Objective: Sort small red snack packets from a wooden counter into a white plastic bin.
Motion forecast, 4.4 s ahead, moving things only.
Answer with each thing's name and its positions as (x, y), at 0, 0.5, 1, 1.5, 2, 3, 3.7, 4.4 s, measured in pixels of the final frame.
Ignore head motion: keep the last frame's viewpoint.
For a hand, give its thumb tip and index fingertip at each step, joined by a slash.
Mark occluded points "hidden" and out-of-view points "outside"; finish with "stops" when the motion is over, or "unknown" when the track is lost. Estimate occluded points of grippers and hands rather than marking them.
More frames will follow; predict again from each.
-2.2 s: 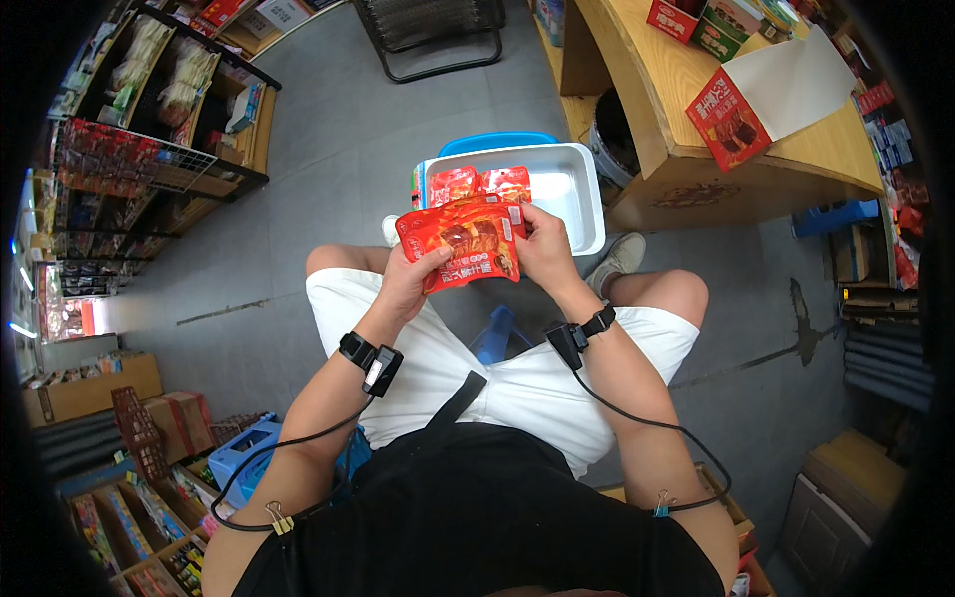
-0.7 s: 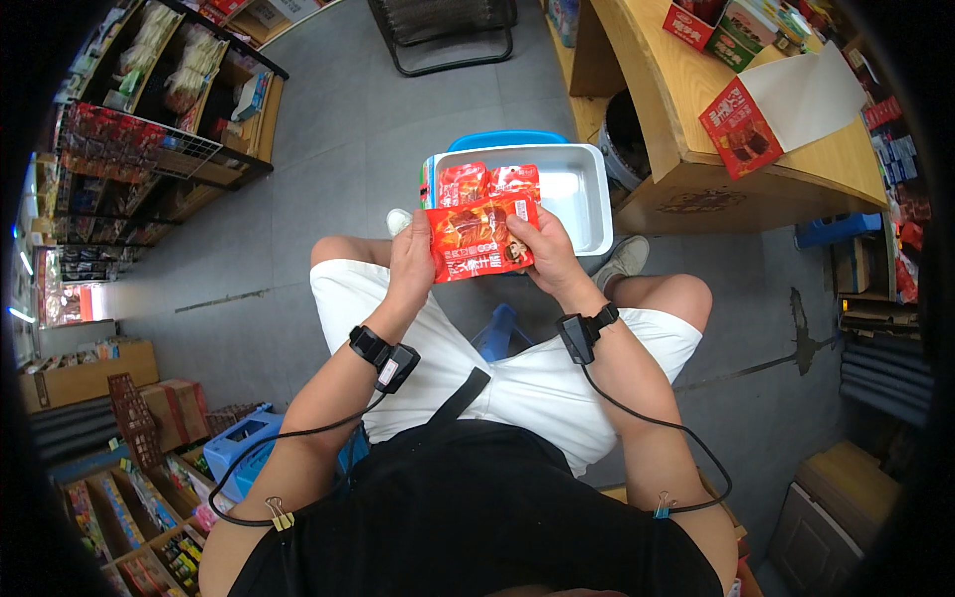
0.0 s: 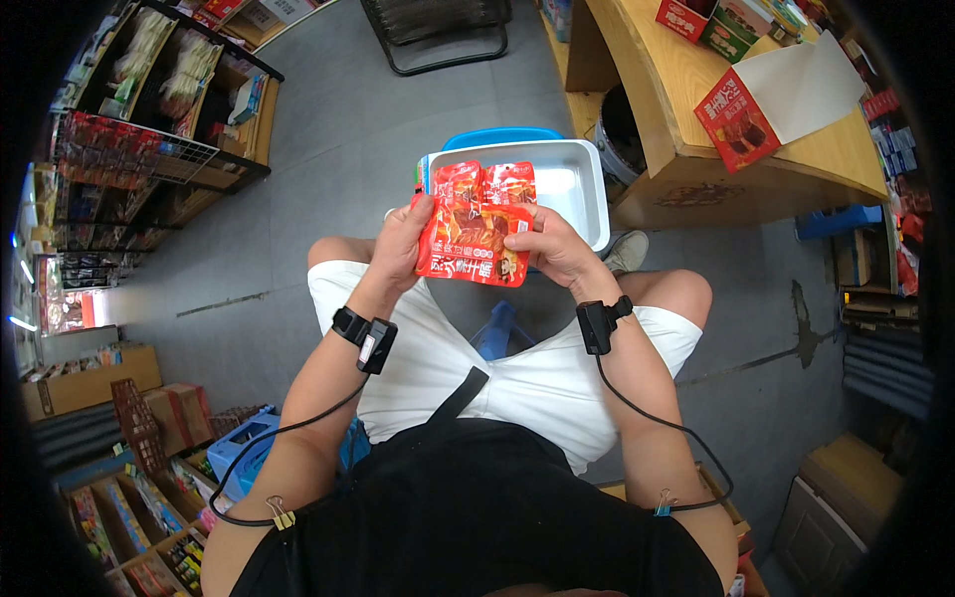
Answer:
stack of red snack packets: (475, 243) (471, 271) (479, 251) (485, 239) (488, 238) (462, 241) stops
red snack packet: hidden hidden hidden hidden hidden (508, 229) (559, 197) (559, 199)
left hand: (421, 194)/(452, 199) (433, 192)/(463, 211) (422, 194)/(461, 195) (442, 212)/(465, 205) (452, 209)/(471, 205) (452, 214)/(462, 208) (431, 221)/(439, 215) (437, 223)/(445, 216)
right hand: (509, 236)/(492, 211) (478, 271)/(474, 251) (474, 247)/(473, 230) (485, 224)/(482, 217) (491, 222)/(500, 214) (511, 206)/(515, 199) (567, 189)/(586, 185) (559, 215)/(559, 210)

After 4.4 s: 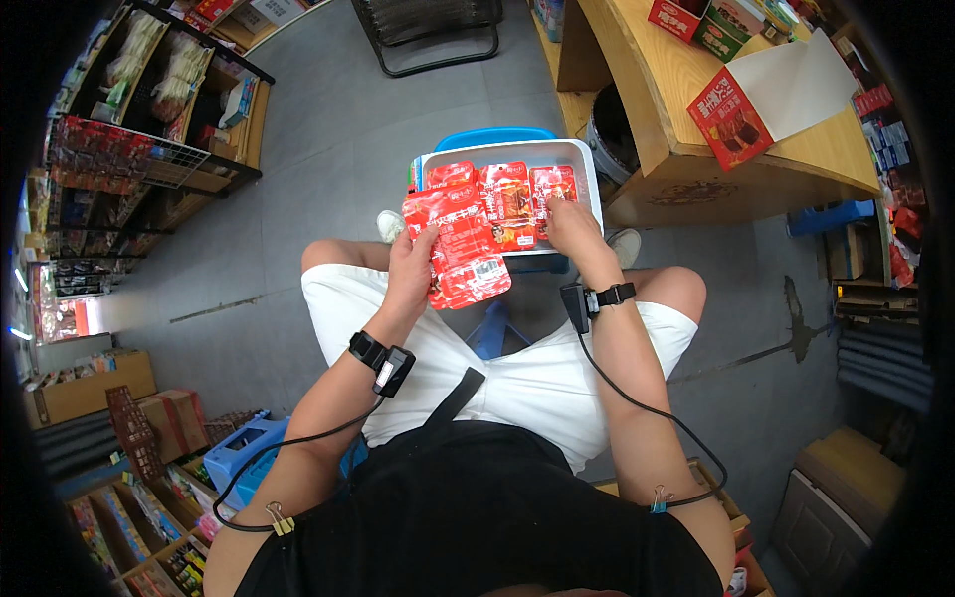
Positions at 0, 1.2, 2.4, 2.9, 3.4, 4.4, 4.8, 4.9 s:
stack of red snack packets: (457, 246) (478, 237) (463, 248) (447, 250) stops
red snack packet: hidden hidden hidden (530, 212) (505, 204) stops
left hand: (432, 224)/(439, 218) (450, 210)/(466, 209) (445, 223)/(451, 211) (429, 227)/(436, 219) stops
right hand: (552, 215)/(552, 210) (493, 211)/(495, 216) (499, 219)/(500, 211) (543, 195)/(541, 183) (531, 208)/(522, 183) (556, 207)/(560, 203) (556, 217)/(558, 221) (558, 214)/(560, 216)

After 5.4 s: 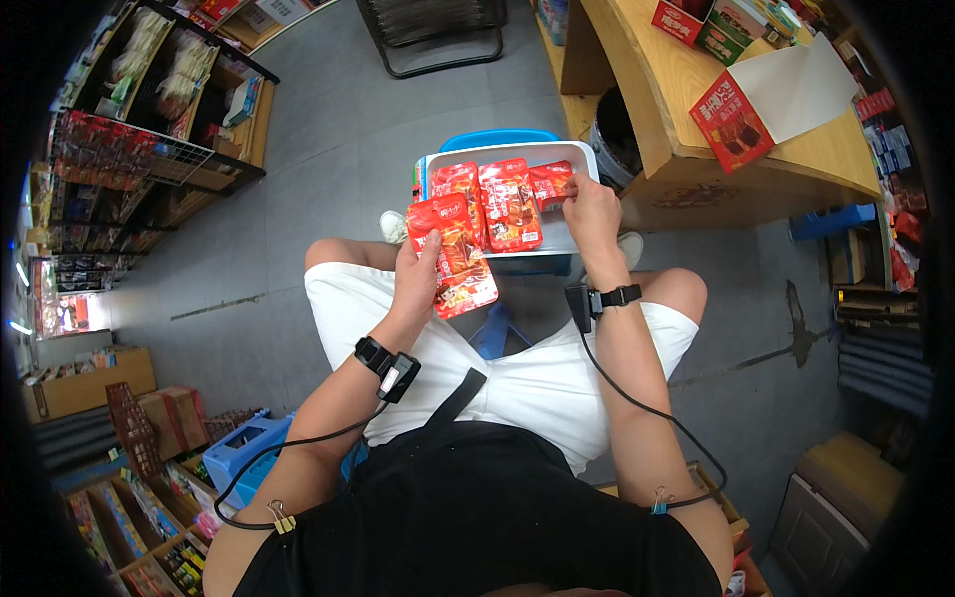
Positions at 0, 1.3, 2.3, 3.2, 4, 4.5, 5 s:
stack of red snack packets: (452, 255) (452, 252) (443, 235) (423, 236) (419, 245) (449, 226) (477, 221)
red snack packet: (552, 184) (560, 167) (485, 203) (459, 195) (451, 202) (471, 181) (471, 181)
left hand: (433, 230)/(443, 224) (430, 226)/(447, 228) (415, 210)/(448, 202) (400, 213)/(421, 211) (396, 223)/(415, 221) (438, 204)/(438, 203) (438, 195)/(465, 195)
right hand: (573, 195)/(569, 183) (575, 176)/(576, 169) (490, 236)/(491, 223) (477, 212)/(481, 225) (478, 228)/(499, 234) (482, 212)/(481, 228) (495, 201)/(504, 221)

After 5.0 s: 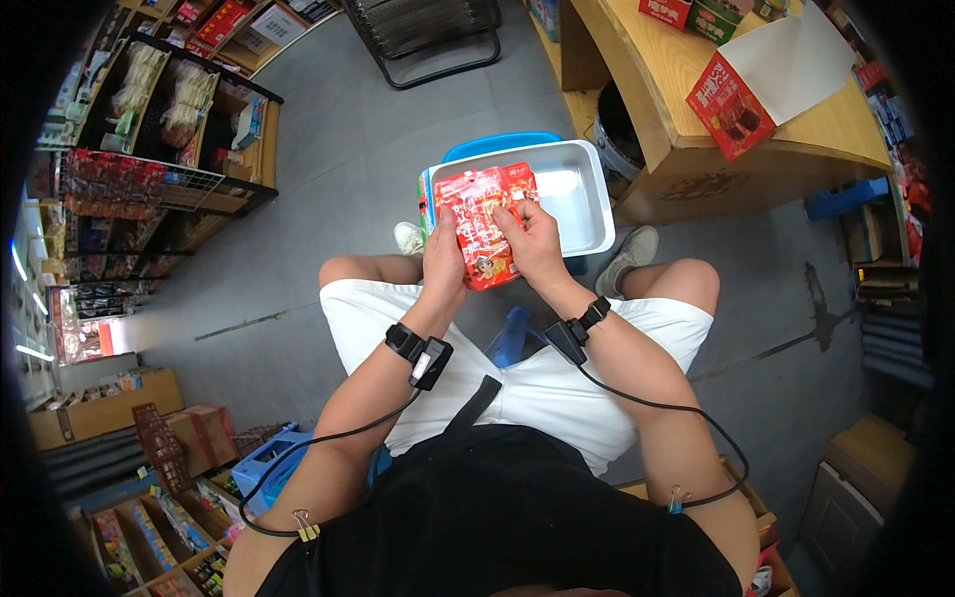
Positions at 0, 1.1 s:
stack of red snack packets: (480, 231) (442, 249)
left hand: (438, 208)/(467, 205) (414, 232)/(432, 226)
right hand: (496, 210)/(507, 229) (539, 184)/(545, 200)

